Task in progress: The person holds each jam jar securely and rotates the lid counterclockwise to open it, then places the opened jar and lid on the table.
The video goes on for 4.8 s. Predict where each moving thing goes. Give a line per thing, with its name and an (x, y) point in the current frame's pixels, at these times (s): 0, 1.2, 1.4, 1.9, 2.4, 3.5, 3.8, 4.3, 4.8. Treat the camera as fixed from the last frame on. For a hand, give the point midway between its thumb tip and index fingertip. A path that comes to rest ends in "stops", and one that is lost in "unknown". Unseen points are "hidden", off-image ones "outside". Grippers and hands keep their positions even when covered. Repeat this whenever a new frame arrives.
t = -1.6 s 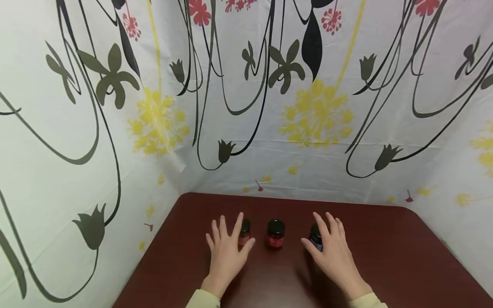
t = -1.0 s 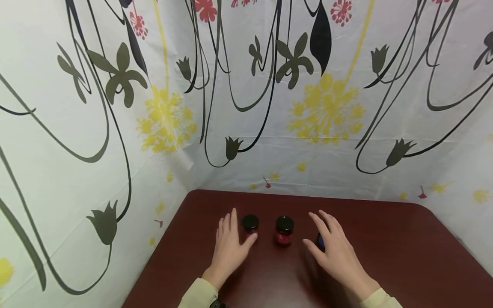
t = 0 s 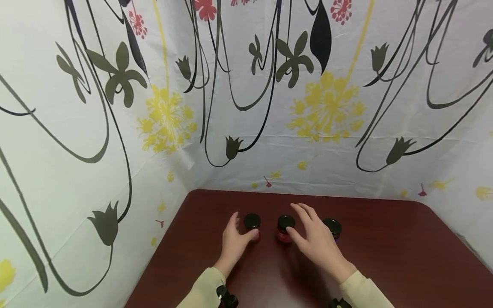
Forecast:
small glass jam jar with red label: (253, 229) (252, 230) (250, 228) (254, 227) (266, 231) (275, 234) (278, 235) stops
black jar lid with white inside: (252, 221) (252, 221) (251, 219) (256, 217) (270, 219) (282, 224) (285, 225) stops
left hand: (252, 220) (260, 230) (260, 228) (263, 227) (275, 231) (284, 236) (288, 237) (289, 240) (289, 240)
right hand: (292, 217) (283, 216) (284, 215) (288, 212) (289, 213) (289, 222) (290, 223) stops

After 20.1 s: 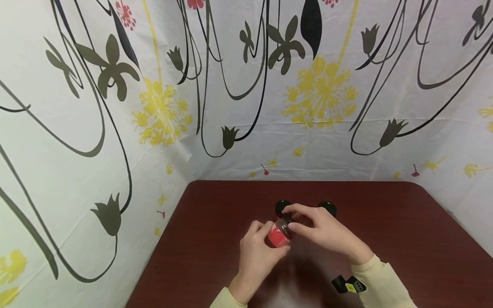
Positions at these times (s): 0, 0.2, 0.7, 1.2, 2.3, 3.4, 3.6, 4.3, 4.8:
small glass jam jar with red label: (280, 234) (280, 234) (280, 235) (278, 234) (270, 229) (260, 226) (258, 225) (249, 225) (244, 226)
black jar lid with white inside: (288, 223) (289, 224) (288, 224) (289, 223) (292, 220) (302, 219) (305, 220) (317, 222) (324, 226)
left hand: (289, 235) (290, 236) (290, 236) (288, 236) (276, 230) (267, 229) (266, 228) (258, 226) (254, 228)
right hand: (290, 220) (291, 220) (291, 221) (292, 220) (294, 221) (302, 220) (305, 221) (317, 223) (327, 227)

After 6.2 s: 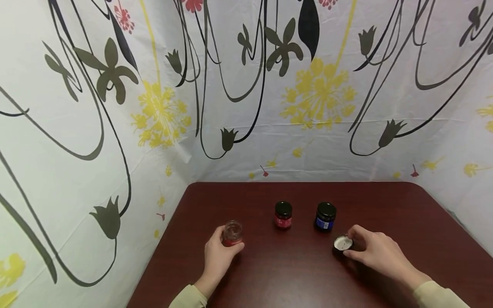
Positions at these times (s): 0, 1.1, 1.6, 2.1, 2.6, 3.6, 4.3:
black jar lid with white inside: (343, 245) (347, 254) stops
left hand: (242, 236) (238, 238) (238, 237) (236, 237) (235, 236) (233, 224) (237, 216)
right hand: (350, 246) (351, 254) (351, 255) (350, 254) (351, 255) (348, 239) (348, 227)

